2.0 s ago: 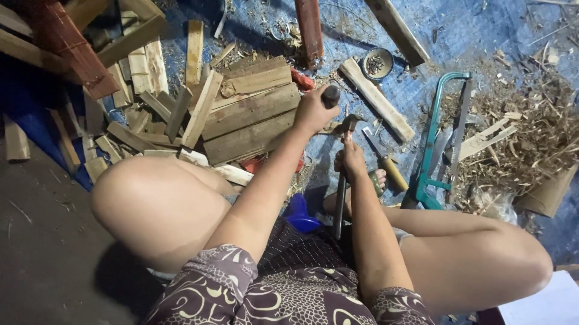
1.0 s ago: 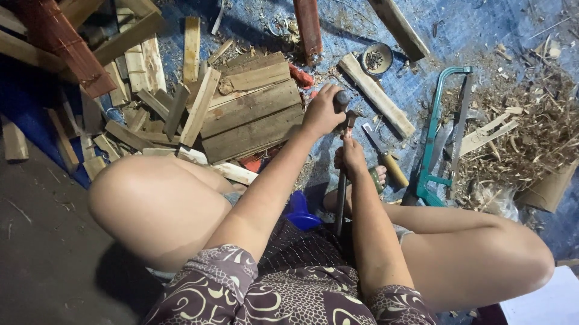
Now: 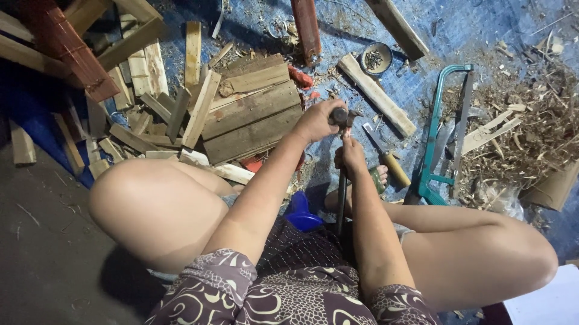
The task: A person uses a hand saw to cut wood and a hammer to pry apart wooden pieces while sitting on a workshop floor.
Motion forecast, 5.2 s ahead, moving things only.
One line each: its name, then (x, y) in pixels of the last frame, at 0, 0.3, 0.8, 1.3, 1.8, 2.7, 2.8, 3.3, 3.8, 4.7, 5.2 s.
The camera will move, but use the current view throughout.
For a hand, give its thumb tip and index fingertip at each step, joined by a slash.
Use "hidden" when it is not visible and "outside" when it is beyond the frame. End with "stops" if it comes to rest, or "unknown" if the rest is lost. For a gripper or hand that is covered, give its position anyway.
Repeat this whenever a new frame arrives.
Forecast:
claw hammer: (345, 161) (362, 148) (356, 165) (359, 162) (367, 168) (361, 171) (361, 171) (361, 171) (361, 169) (419, 174) (392, 174)
dark-handled chisel: (337, 117) (337, 113) (335, 119) (341, 115) (337, 99) (347, 114) (347, 114) (349, 115) (349, 117) (351, 119) (352, 121)
left hand: (335, 128)/(346, 109) (340, 128)/(347, 110) (342, 131)/(349, 113) (343, 127)/(345, 117) (341, 111)/(341, 89) (344, 124)/(353, 107) (344, 124)/(354, 106) (346, 124)/(358, 108) (348, 124)/(361, 109) (349, 125)/(364, 113) (349, 129)/(362, 116)
right hand: (348, 133)/(340, 139) (368, 119)/(359, 120) (357, 150)/(349, 139) (366, 150)/(356, 156) (374, 135)/(362, 139) (363, 141)/(364, 145) (363, 141)/(364, 145) (364, 141)/(364, 145) (365, 140)/(366, 144) (431, 161)/(412, 137) (390, 158)/(381, 145)

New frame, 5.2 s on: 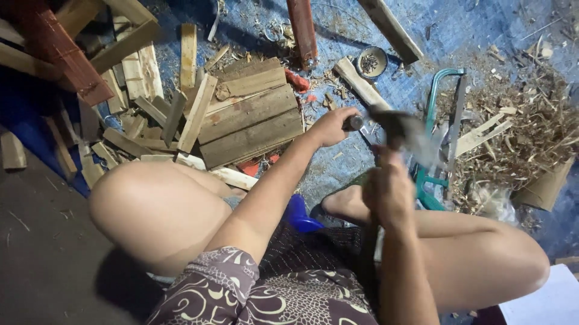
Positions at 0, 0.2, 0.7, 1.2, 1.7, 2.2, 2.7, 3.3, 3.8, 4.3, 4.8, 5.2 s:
claw hammer: (389, 176) (371, 174) (368, 183) (374, 183) (394, 179) (409, 178) (410, 179) (399, 181) (398, 178) (398, 180) (364, 181) (333, 171)
dark-handled chisel: (349, 124) (344, 123) (348, 130) (347, 133) (336, 117) (345, 161) (331, 115) (325, 109) (336, 114) (337, 119) (332, 116) (331, 107)
left hand: (346, 131)/(359, 118) (344, 131)/(360, 121) (345, 131)/(360, 124) (349, 136)/(361, 123) (339, 125)/(345, 110) (354, 165)/(353, 166) (334, 119)/(336, 108) (335, 116)/(327, 104) (343, 123)/(336, 111) (340, 124)/(336, 113) (337, 123)/(331, 108) (339, 113)/(332, 100)
right hand: (388, 160)/(378, 147) (378, 160)/(356, 154) (369, 165)/(349, 160) (374, 161)/(365, 153) (403, 163)/(377, 157) (414, 163)/(389, 160) (421, 165)/(395, 155) (401, 163)/(384, 161) (400, 162)/(384, 160) (400, 162)/(385, 163) (353, 156)/(353, 163) (326, 148)/(325, 154)

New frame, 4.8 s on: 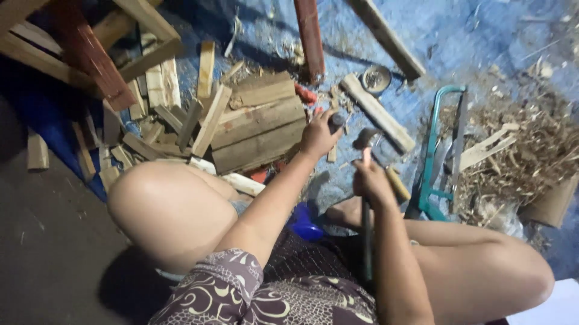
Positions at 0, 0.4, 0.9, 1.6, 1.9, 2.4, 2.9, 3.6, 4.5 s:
claw hammer: (366, 188) (335, 178) (345, 184) (344, 183) (344, 181) (344, 181) (347, 181) (358, 172) (407, 172)
left hand: (339, 131)/(334, 116) (341, 121)/(334, 108) (339, 119)/(331, 105) (338, 132)/(333, 114) (339, 134)/(335, 118) (339, 135)/(340, 121) (339, 134)/(338, 118) (338, 138)/(340, 122) (342, 142)/(347, 124)
right hand: (355, 163)/(356, 170) (329, 156)/(327, 162) (345, 157)/(341, 163) (339, 161)/(338, 165) (338, 159)/(338, 163) (337, 159)/(338, 162) (340, 158)/(341, 161) (361, 137)/(354, 149) (413, 163)/(385, 151)

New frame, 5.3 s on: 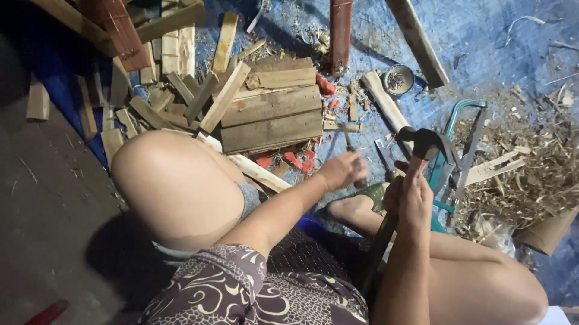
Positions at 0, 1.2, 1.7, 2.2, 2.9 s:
claw hammer: (407, 188) (410, 184) (412, 183) (412, 182) (379, 177)
dark-handled chisel: (354, 160) (359, 146) (360, 143) (358, 142) (351, 123)
left hand: (364, 170)/(362, 167) (364, 158)/(371, 144) (366, 155)/(373, 142) (364, 151)/(371, 140) (348, 129)/(362, 119)
right hand: (421, 168)/(399, 163) (424, 167)/(402, 162) (425, 166)/(401, 162) (425, 166)/(401, 162) (384, 159)/(367, 163)

